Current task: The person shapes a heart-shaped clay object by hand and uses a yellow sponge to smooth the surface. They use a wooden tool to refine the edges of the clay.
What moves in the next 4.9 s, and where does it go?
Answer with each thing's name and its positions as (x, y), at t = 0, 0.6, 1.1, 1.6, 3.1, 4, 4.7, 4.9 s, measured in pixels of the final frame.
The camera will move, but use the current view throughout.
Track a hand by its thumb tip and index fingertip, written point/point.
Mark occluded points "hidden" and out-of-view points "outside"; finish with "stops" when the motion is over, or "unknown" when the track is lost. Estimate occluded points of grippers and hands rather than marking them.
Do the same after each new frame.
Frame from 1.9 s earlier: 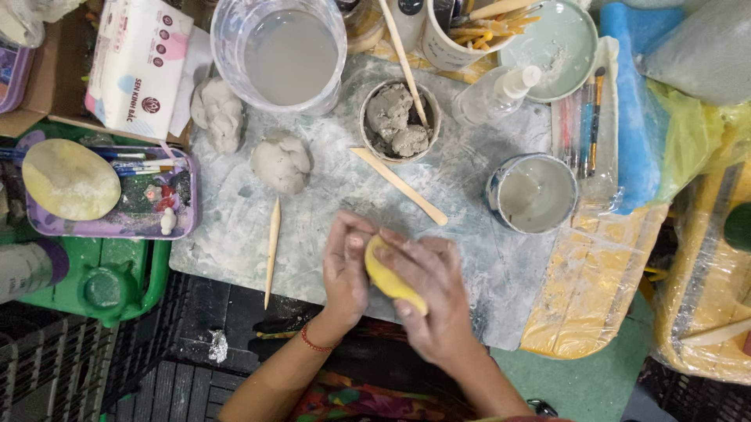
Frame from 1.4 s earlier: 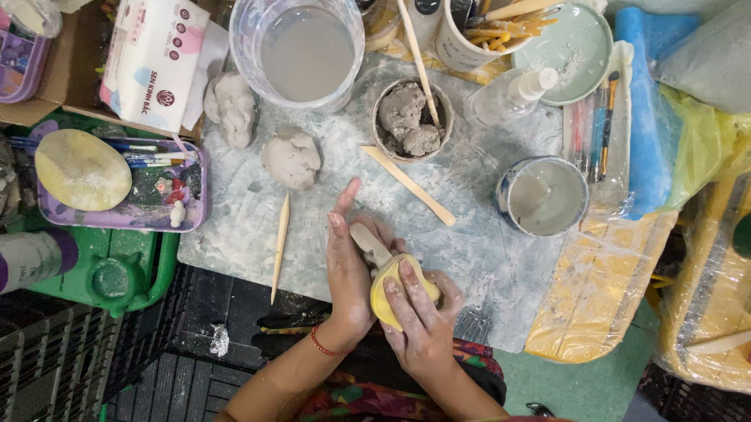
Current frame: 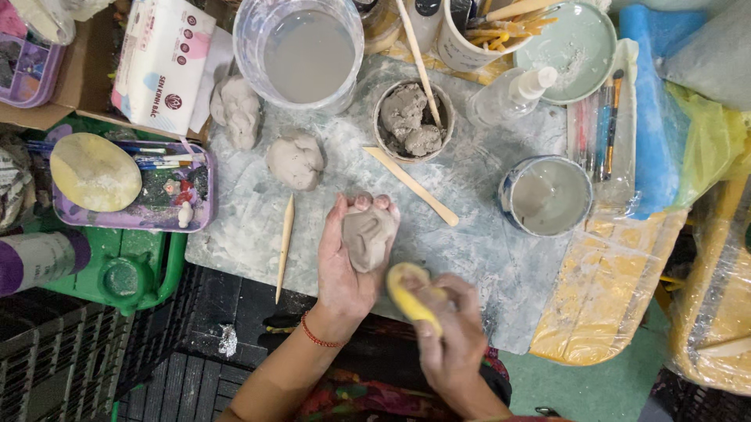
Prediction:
heart-shaped grey clay piece: (368, 238) (369, 240) (370, 232) (377, 247) (392, 262) (390, 249) (387, 252) (384, 243)
round yellow sponge: (413, 297) (383, 297) (397, 275) (445, 306) (435, 248) (449, 276) (453, 273) (463, 260)
left hand: (333, 198)/(355, 209) (335, 200)/(351, 212) (335, 206)/(356, 214) (343, 215)/(367, 226) (361, 224)/(402, 175) (334, 197)/(401, 172) (334, 224)/(378, 166) (340, 215)/(392, 161)
right hand: (422, 310)/(415, 285) (384, 325)/(376, 292) (390, 302)/(390, 267) (454, 341)/(439, 293) (422, 274)/(423, 237) (443, 307)/(438, 279) (445, 295)/(447, 271) (482, 277)/(481, 258)

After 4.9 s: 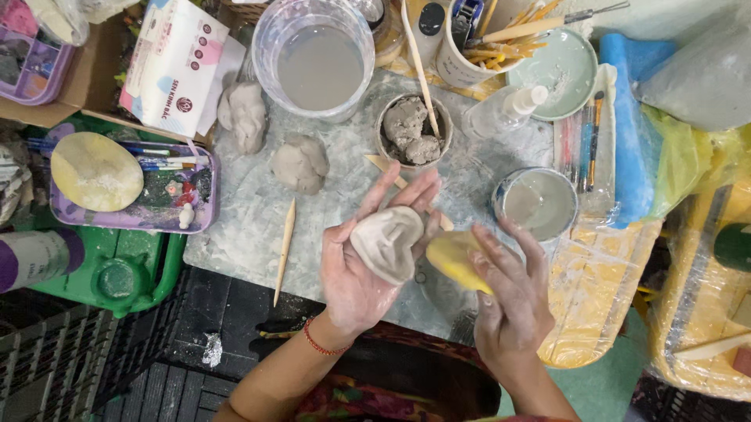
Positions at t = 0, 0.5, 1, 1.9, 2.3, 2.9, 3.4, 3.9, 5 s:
heart-shaped grey clay piece: (388, 243) (368, 233) (390, 194) outside outside outside hidden hidden outside
round yellow sponge: (462, 260) (408, 223) (403, 257) (569, 15) hidden outside hidden outside outside
left hand: (347, 215)/(397, 166) (349, 189)/(401, 163) (350, 153)/(411, 157) outside unknown
right hand: (481, 276)/(480, 258) (396, 261)/(390, 233) (411, 282)/(398, 263) (519, 95)/(523, 45) unknown

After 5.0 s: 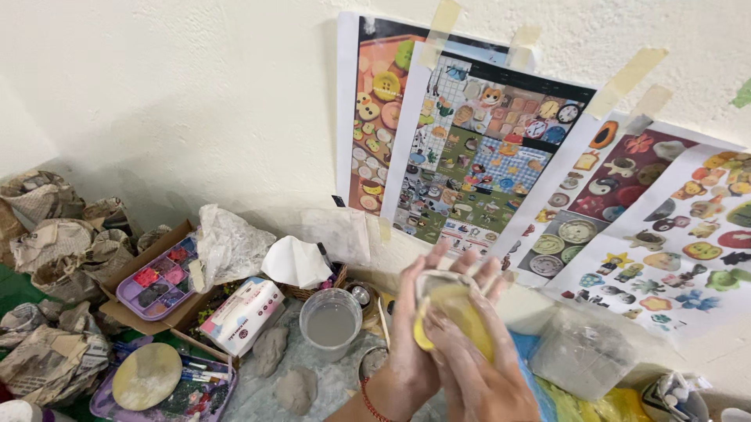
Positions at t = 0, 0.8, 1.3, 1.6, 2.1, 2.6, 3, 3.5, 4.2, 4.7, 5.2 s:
heart-shaped grey clay piece: (441, 287) (455, 301) (458, 309) (416, 292) (407, 301) (418, 293) (427, 296) (429, 302) (451, 313) (460, 326) (462, 340)
round yellow sponge: (454, 324) (515, 368) (482, 368) (516, 365) (459, 321) (449, 327) (459, 351) (463, 350) (464, 335) (487, 346) (494, 353)
left hand: (415, 262)/(446, 244) (433, 262)/(469, 253) (437, 265)/(489, 258) (387, 261)/(434, 231) (382, 281)/(442, 239) (395, 278)/(460, 254) (405, 277)/(471, 252) (418, 264)/(474, 254) (451, 290)/(499, 277) (459, 290)/(502, 290) (470, 293)/(515, 285)
right hand: (438, 352)/(433, 328) (500, 364)/(495, 339) (468, 396)/(463, 371) (530, 382)/(524, 362) (461, 352)/(469, 311) (422, 354)/(422, 338) (394, 392)/(440, 338) (428, 374)/(459, 328) (459, 338)/(462, 327) (470, 331)/(481, 316) (476, 342)/(492, 323)

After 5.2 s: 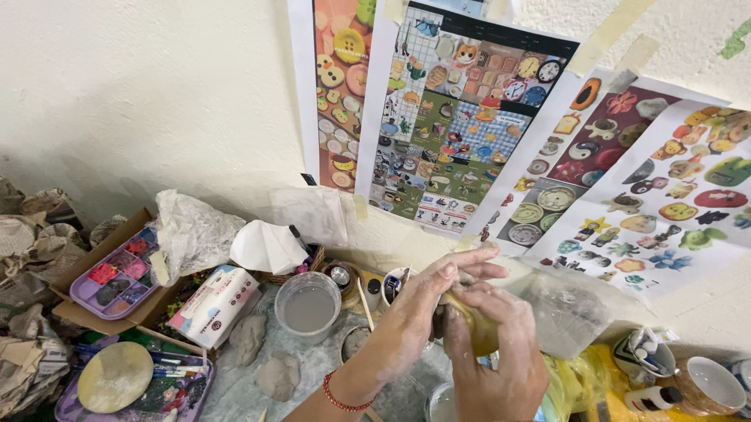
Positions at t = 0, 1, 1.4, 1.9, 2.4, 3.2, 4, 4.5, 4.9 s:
heart-shaped grey clay piece: (441, 314) (437, 301) (456, 297) (445, 295) (463, 311) (473, 303) (471, 305) (461, 317) (444, 310)
round yellow sponge: (474, 325) (468, 314) (459, 336) (456, 328) (496, 319) (483, 345) (481, 342) (491, 321) (472, 326)
left hand: (448, 265)/(494, 254) (431, 251)/(487, 246) (447, 259)/(504, 265) (442, 251)/(497, 258) (452, 269)/(493, 266) (460, 270)/(509, 269) (458, 275)/(502, 272) (454, 275)/(490, 261) (444, 270)/(489, 272)
right hand: (455, 315)/(472, 294) (448, 304)/(465, 289) (445, 339)/(448, 318) (444, 332)/(444, 308) (477, 308)/(490, 299) (464, 339)/(474, 320) (465, 341)/(470, 330) (470, 308)/(481, 294) (451, 325)/(465, 306)

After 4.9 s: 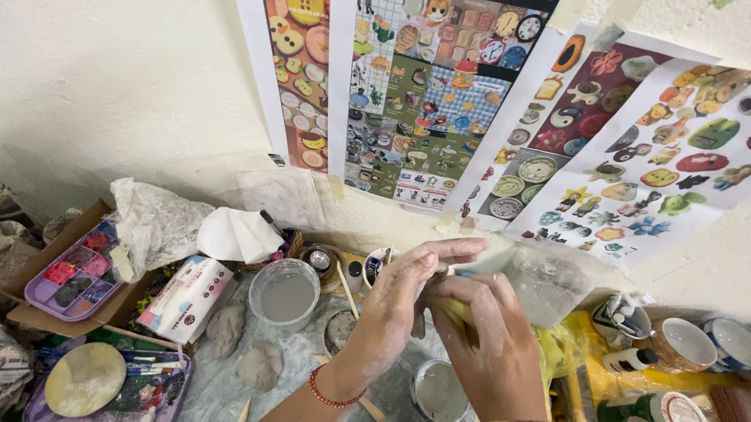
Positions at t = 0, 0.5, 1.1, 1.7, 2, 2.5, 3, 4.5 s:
heart-shaped grey clay piece: (425, 295) (430, 294) (433, 305) (440, 302) (440, 280) (442, 287) (441, 283) (436, 300)
round yellow sponge: (454, 309) (448, 323) (466, 291) (472, 301) (453, 317) (445, 328) (441, 325) (471, 300)
left hand: (423, 253)/(470, 253) (429, 260)/(478, 257) (426, 257)/(484, 257) (436, 256)/(485, 252) (427, 246)/(482, 243) (429, 252)/(487, 257) (429, 248)/(485, 255) (432, 252)/(475, 239)
right hand: (433, 310)/(446, 290) (428, 326)/(436, 307) (445, 288)/(473, 283) (457, 307)/(475, 284) (435, 320)/(454, 294) (433, 336)/(456, 320) (434, 331)/(451, 313) (446, 294)/(483, 298)

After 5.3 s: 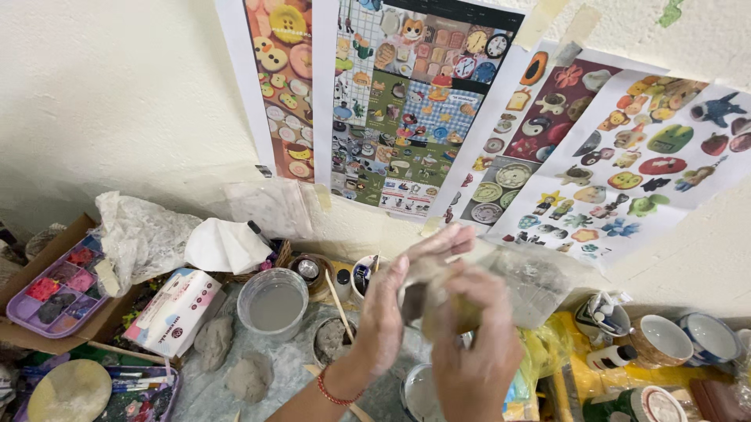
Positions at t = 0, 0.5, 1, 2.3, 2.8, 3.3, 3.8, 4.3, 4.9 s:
heart-shaped grey clay piece: (419, 291) (408, 275) (416, 270) (413, 286) (416, 276) (410, 282) (413, 281) (379, 266) (370, 266)
round yellow sponge: (458, 309) (419, 323) (425, 316) (460, 301) (427, 313) (437, 304) (432, 333) (393, 309) (412, 292)
left hand: (400, 253)/(454, 231) (377, 240)/(436, 209) (389, 238)/(444, 245) (394, 249)/(446, 245) (391, 251)/(448, 260) (405, 245)/(456, 267) (385, 228)/(447, 234) (353, 234)/(377, 222) (339, 219)/(380, 226)
right hand: (440, 294)/(457, 283) (400, 312)/(407, 296) (405, 304)/(417, 289) (434, 287)/(473, 290) (407, 304)/(436, 313) (418, 293)/(442, 310) (420, 333)/(436, 327) (377, 311)/(400, 281) (399, 302)/(419, 286)

